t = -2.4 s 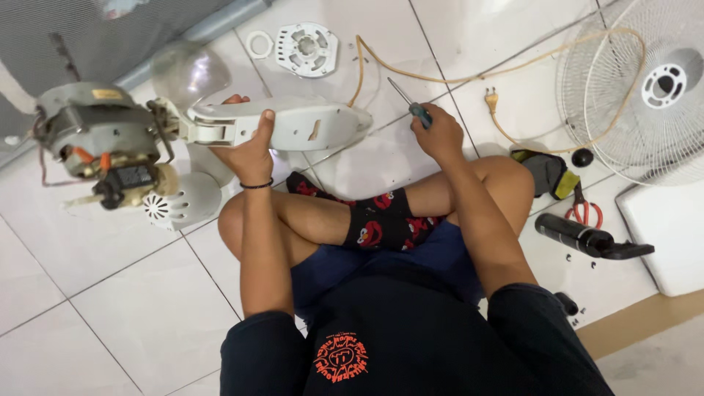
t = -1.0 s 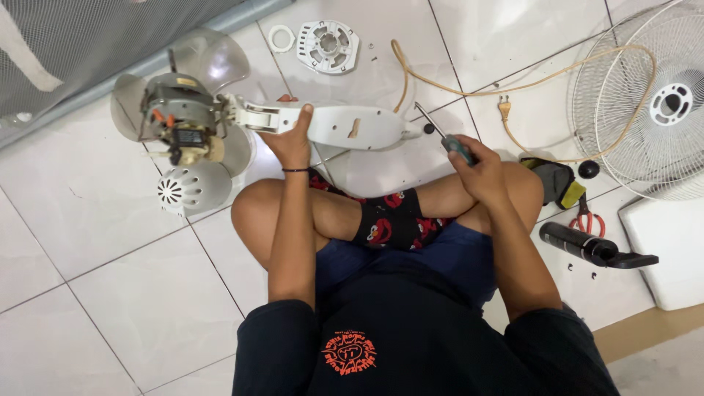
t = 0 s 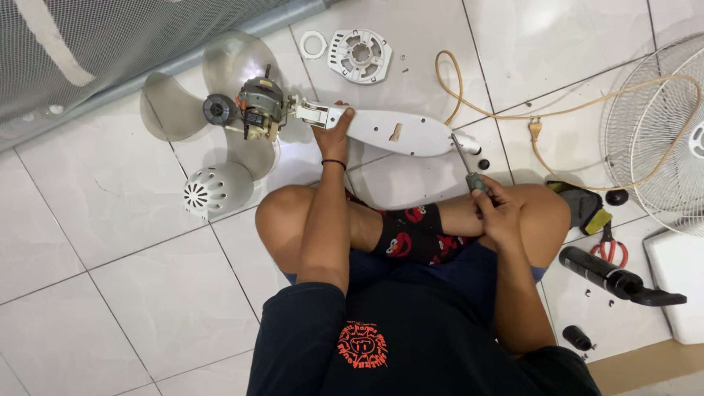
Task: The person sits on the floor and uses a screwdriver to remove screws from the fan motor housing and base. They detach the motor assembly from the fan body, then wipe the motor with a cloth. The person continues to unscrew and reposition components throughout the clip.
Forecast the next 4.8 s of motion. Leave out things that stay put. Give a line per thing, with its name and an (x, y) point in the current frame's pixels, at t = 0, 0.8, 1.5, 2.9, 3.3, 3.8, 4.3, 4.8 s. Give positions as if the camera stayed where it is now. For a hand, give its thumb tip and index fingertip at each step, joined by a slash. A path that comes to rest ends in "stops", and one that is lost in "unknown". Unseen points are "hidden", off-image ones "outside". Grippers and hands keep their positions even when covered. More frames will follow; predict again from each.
white fan body with exposed motor and cord: (357, 124) (369, 129) (374, 119) (376, 116) stops
green-handled screwdriver: (471, 176) (466, 174) (469, 178) (444, 195) (445, 196) (441, 195) (439, 192) (417, 173)
left hand: (352, 111)/(332, 105) (361, 116)/(346, 111) (362, 117)/(360, 134) (408, 158)/(415, 158) (407, 161)/(414, 159) (402, 158)/(410, 158) (403, 159)/(407, 159) (332, 120)/(337, 117)
right hand: (475, 191)/(475, 177) (470, 191)/(469, 175) (473, 193)/(473, 178) (449, 208)/(449, 193) (450, 209)/(450, 195) (449, 207)/(445, 194) (443, 209)/(450, 189) (424, 190)/(424, 172)

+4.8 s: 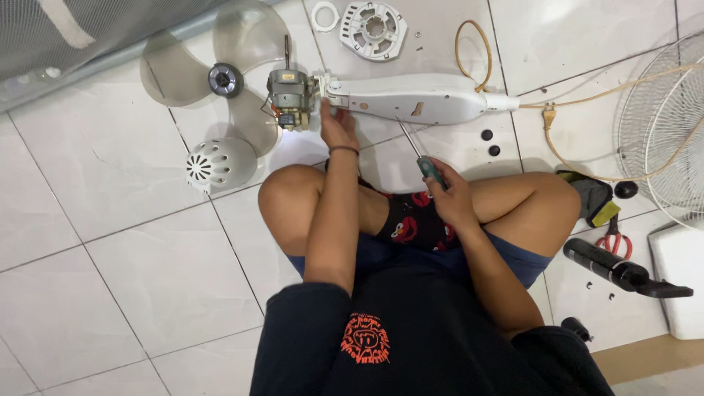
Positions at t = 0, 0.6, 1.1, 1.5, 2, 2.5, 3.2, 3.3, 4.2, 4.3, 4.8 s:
white fan body with exposed motor and cord: (385, 98) (375, 88) (308, 74) (360, 126) (343, 46) (319, 70) (311, 63) (306, 58) (338, 23) (339, 21) (352, 23)
green-handled screwdriver: (422, 161) (441, 168) (475, 167) (441, 226) (440, 170) (437, 154) (427, 149) (425, 152) (426, 152) (424, 139) (429, 105)
left hand: (334, 101)/(340, 98) (331, 72)/(331, 66) (332, 62)/(302, 49) (381, 123)/(367, 103) (373, 45)/(332, 34) (358, 54)/(321, 38) (354, 45)/(330, 37) (346, 48)/(324, 41) (381, 23)/(362, 7) (383, 18)/outside (394, 3)/outside
right hand: (429, 178)/(429, 160) (448, 188)/(448, 168) (479, 193)/(484, 168) (445, 242)/(446, 224) (447, 189)/(446, 170) (448, 173)/(448, 151) (436, 169)/(439, 145) (435, 171)/(437, 148) (432, 172)/(438, 146) (432, 158)/(437, 134) (435, 126)/(450, 114)

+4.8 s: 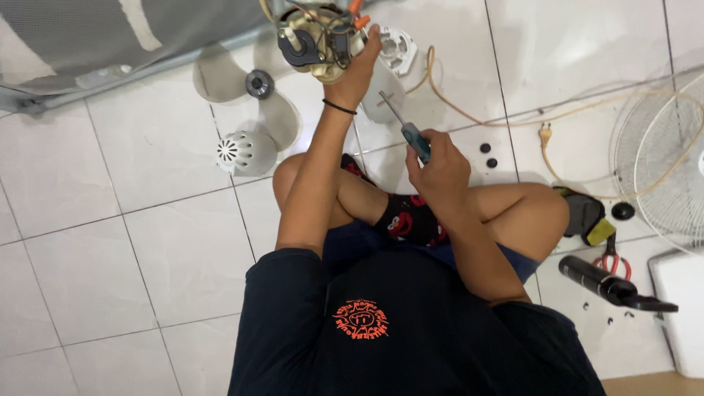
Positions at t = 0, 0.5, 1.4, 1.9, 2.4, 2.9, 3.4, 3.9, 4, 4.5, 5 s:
white fan body with exposed motor and cord: (339, 46) (337, 58) (357, 59) (351, 69) (344, 65) (332, 68) (334, 64) (341, 61) (341, 63) (345, 61) (349, 58)
green-handled screwdriver: (405, 125) (409, 124) (420, 128) (422, 129) (420, 127) (416, 128) (417, 130) (418, 129) (420, 128) (423, 126) (424, 123)
left hand: (376, 30)/(363, 12) (366, 49)/(376, 30) (390, 64)/(390, 47) (354, 49)/(373, 47) (354, 44)/(394, 45) (365, 70)/(363, 46) (342, 51)/(369, 40) (343, 48)/(388, 42) (335, 49)/(387, 45) (347, 47)/(392, 46) (353, 47)/(377, 37)
right hand: (411, 146)/(425, 135) (414, 144)/(433, 129) (420, 152)/(445, 133) (424, 145)/(440, 139) (423, 139)/(438, 132) (423, 138)/(432, 136) (420, 141)/(432, 139) (420, 142)/(435, 138) (418, 149)/(443, 134) (424, 144)/(442, 131) (425, 140)/(443, 130)

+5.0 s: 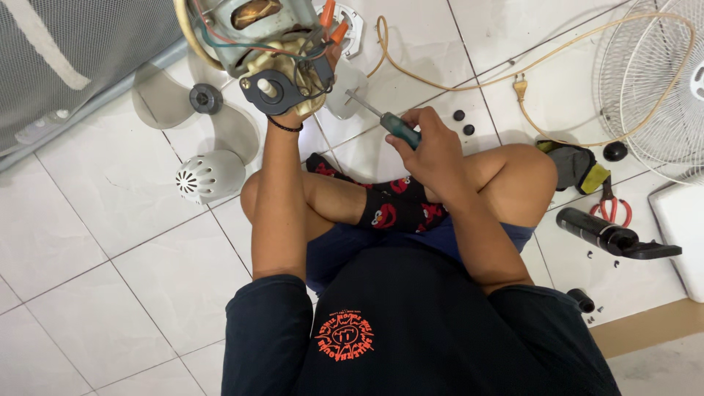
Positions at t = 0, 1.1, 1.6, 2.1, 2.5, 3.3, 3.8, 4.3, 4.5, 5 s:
white fan body with exposed motor and cord: (290, 57) (296, 58) (299, 53) (299, 51) (306, 57) (315, 50) (333, 44) (355, 37) (362, 29) (366, 32)
left hand: (291, 44)/(315, 26) (291, 39)/(323, 25) (314, 56)/(329, 35) (309, 56)/(322, 36) (329, 72)/(313, 46) (335, 69)/(310, 56) (342, 50)/(334, 42) (362, 46)/(329, 15) (352, 43)/(327, 19) (351, 45)/(329, 12)

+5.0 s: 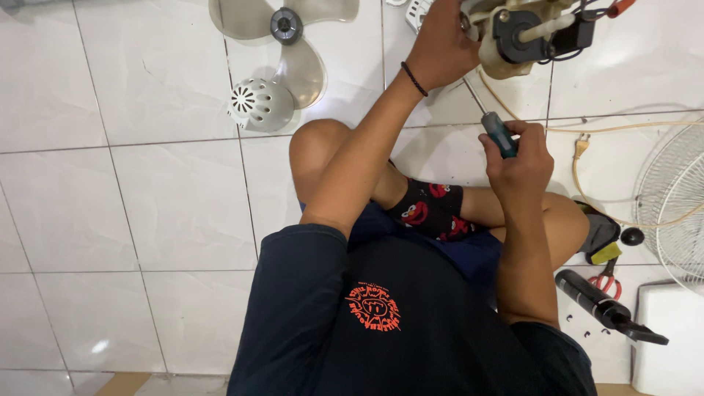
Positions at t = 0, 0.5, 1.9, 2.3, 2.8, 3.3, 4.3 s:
white fan body with exposed motor and cord: (506, 27) (493, 24) (436, 12) (430, 12) (437, 11) (381, 43) (372, 17)
green-handled screwdriver: (487, 116) (484, 116) (492, 123) (487, 123) (489, 120) (551, 116) (524, 94)
left hand: (483, 33)/outside (492, 40)/outside (469, 34)/(466, 13) (466, 32)/(464, 4) (471, 32)/(467, 17) (419, 64)/(413, 49) (413, 42)/(404, 26)
right hand: (484, 135)/(510, 126) (487, 134)/(499, 119) (496, 147)/(496, 120) (480, 139)/(492, 112) (481, 137)/(492, 112) (545, 132)/(560, 119) (522, 109)/(533, 94)

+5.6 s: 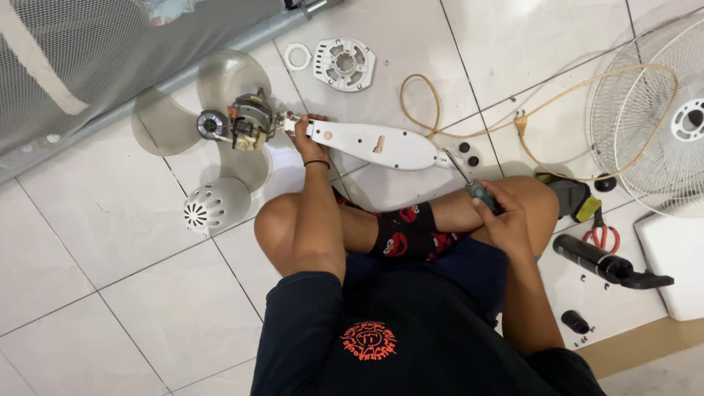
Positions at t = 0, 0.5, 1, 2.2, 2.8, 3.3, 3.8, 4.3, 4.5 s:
white fan body with exposed motor and cord: (328, 135) (352, 129) (353, 132) (363, 131) stops
green-handled screwdriver: (471, 185) (469, 179) (466, 185) (445, 203) (446, 200) (446, 198) (443, 199) (441, 202) (437, 207)
left hand: (305, 118)/(291, 110) (321, 117)/(318, 117) (321, 119)/(318, 126) (401, 176)/(404, 162) (399, 169)/(408, 168) (403, 169)/(410, 169) (406, 168)/(412, 169) (409, 166)/(414, 167) (412, 166)/(416, 168)
right hand: (475, 202)/(479, 183) (472, 198)/(477, 178) (469, 202)/(473, 183) (452, 218)/(454, 198) (452, 213)/(456, 194) (451, 213)/(456, 193) (448, 216)/(452, 194) (447, 214)/(450, 196) (449, 214)/(438, 208)

